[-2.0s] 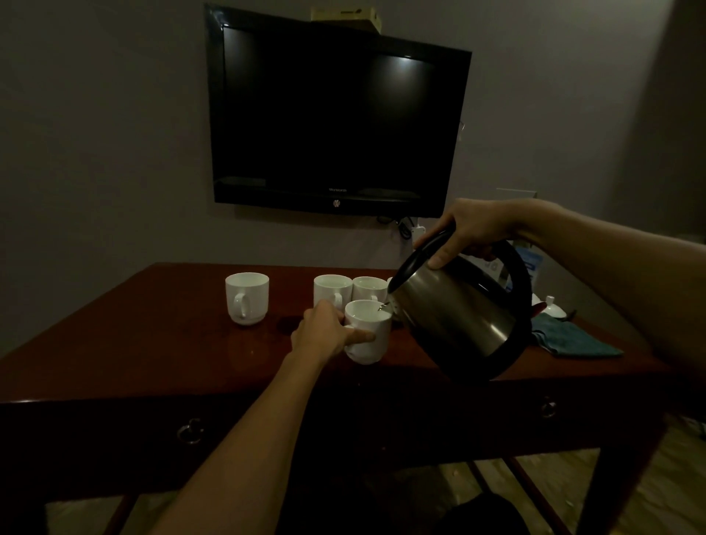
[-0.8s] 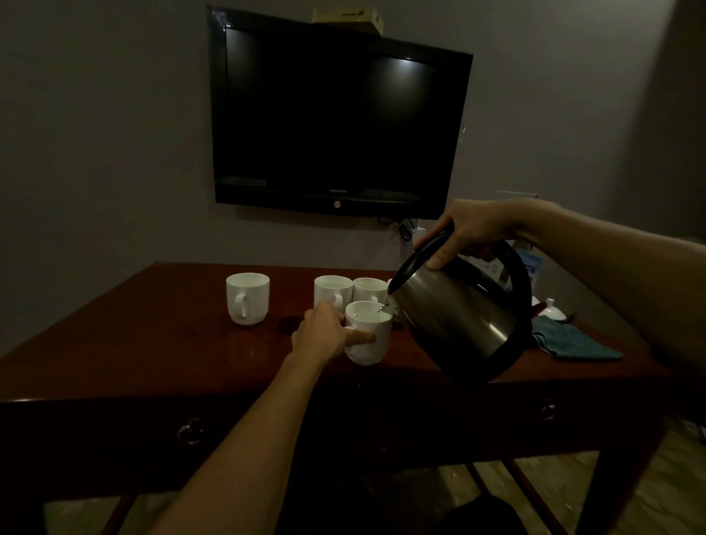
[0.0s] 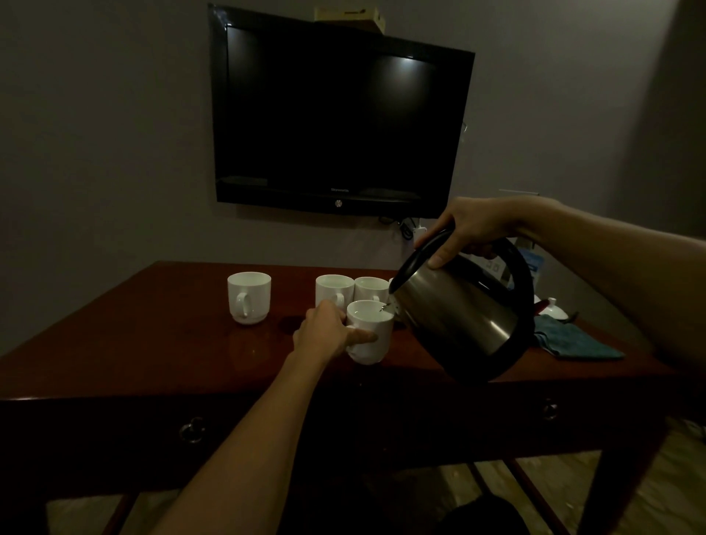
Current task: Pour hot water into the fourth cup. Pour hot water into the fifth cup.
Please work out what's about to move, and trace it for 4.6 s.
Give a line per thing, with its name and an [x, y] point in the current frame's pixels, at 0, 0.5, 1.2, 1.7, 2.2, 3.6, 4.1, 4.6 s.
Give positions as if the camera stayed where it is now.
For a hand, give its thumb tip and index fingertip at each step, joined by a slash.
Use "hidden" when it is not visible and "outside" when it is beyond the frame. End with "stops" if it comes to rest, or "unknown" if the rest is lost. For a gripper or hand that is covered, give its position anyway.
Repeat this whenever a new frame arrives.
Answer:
stainless steel kettle: [461, 307] [461, 306] [462, 307] [460, 306] [460, 306] [456, 311] [444, 317] [444, 321]
white ceramic mug: [370, 332] [369, 332] [369, 332] [370, 331] [370, 331] [368, 331] [366, 330] [341, 329]
left hand: [376, 336]/[349, 326] [375, 336]/[350, 330] [375, 336]/[349, 328] [375, 335]/[349, 329] [375, 335]/[350, 329] [376, 334]/[348, 324] [374, 332]/[345, 324] [355, 329]/[319, 322]
right hand: [431, 260]/[415, 245] [432, 259]/[414, 243] [432, 260]/[416, 245] [432, 260]/[414, 245] [433, 259]/[415, 245] [446, 264]/[431, 247] [462, 281]/[456, 255] [462, 292]/[463, 259]

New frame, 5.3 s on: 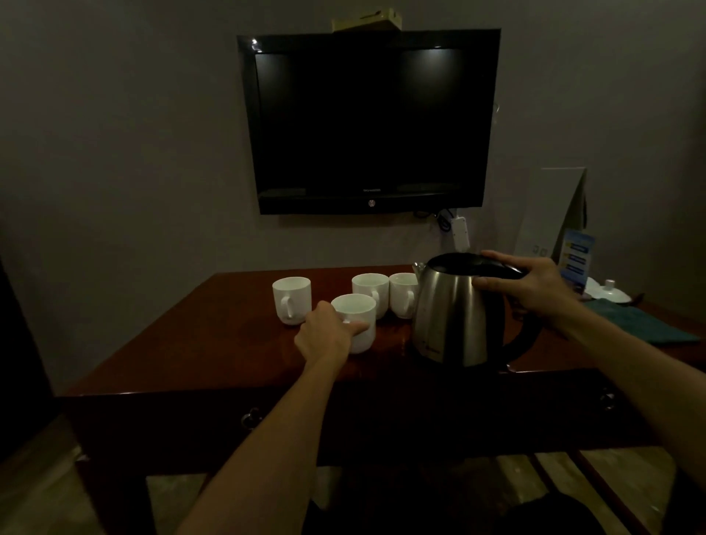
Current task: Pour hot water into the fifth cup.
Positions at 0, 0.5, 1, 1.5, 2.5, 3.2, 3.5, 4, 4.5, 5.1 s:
stainless steel kettle: [467, 313] [443, 314] [419, 315] [417, 314] [418, 314] [415, 315] [414, 315] [420, 313] [468, 307] [477, 300]
white ceramic mug: [353, 323] [335, 321] [330, 314] [333, 303] stops
white ceramic mug: [292, 300] [292, 300] [292, 300] [292, 300] [292, 300] [293, 299] [289, 312] [323, 329] [378, 328] [382, 326]
left hand: [366, 321]/[334, 317] [347, 318]/[318, 316] [344, 310]/[315, 311] [345, 298]/[316, 298] [313, 280]/[285, 280] [295, 301]/[272, 298] [297, 314]/[265, 304] [331, 338]/[309, 321] [385, 335]/[365, 323] [392, 334]/[373, 326]
right hand: [480, 283]/[481, 250] [457, 285]/[457, 253] [436, 285]/[435, 253] [433, 283]/[432, 252] [434, 284]/[432, 253] [432, 287]/[430, 254] [433, 288]/[431, 254] [438, 283]/[434, 255] [460, 259]/[448, 241] [453, 257]/[440, 247]

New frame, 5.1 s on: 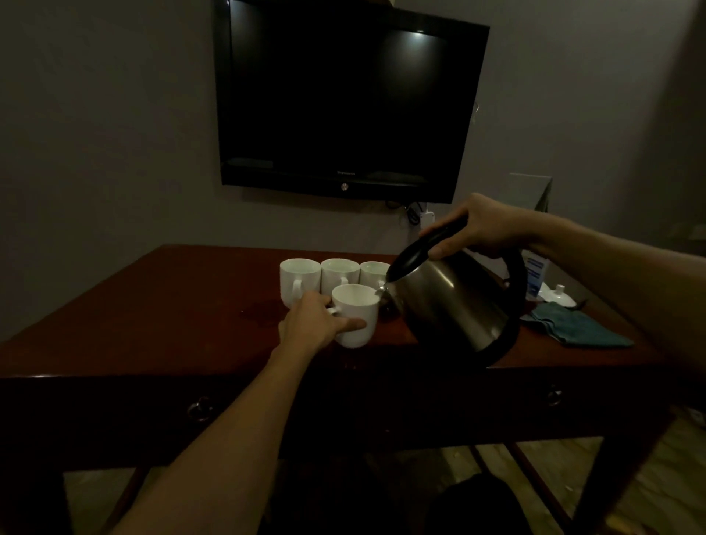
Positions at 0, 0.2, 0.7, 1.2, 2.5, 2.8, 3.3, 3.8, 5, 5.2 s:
stainless steel kettle: [456, 296] [454, 294] [446, 285] [445, 285] [444, 284] [445, 284] [443, 284] [440, 283] stops
right hand: [437, 249]/[423, 238] [431, 246]/[417, 234] [415, 243]/[402, 231] [410, 244]/[397, 230] [406, 242]/[394, 228] [407, 241]/[394, 227] [406, 242]/[394, 229] [401, 245]/[388, 231] [400, 241]/[387, 229] [392, 243]/[383, 229]

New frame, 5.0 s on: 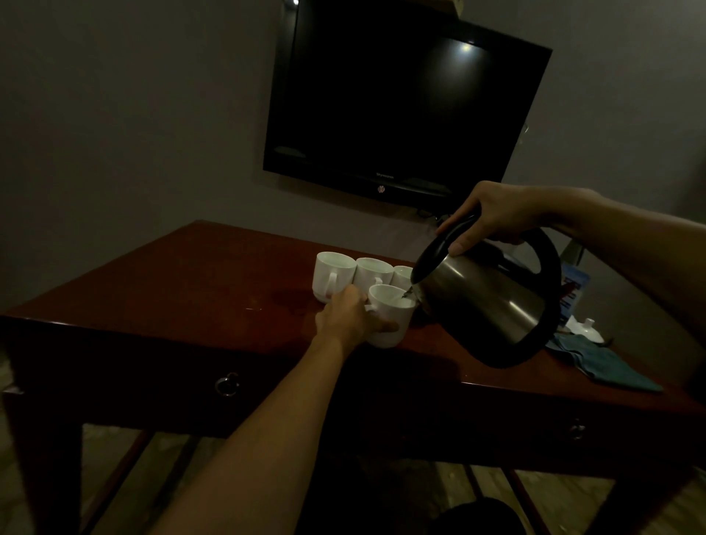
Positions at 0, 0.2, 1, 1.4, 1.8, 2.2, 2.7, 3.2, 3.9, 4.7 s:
right hand: [455, 248]/[438, 234] [448, 248]/[435, 234] [450, 244]/[436, 230] [448, 247]/[433, 231] [448, 245]/[433, 229] [445, 246]/[431, 230] [445, 244]/[429, 228] [444, 244]/[429, 228] [442, 242]/[428, 229] [438, 243]/[424, 230]

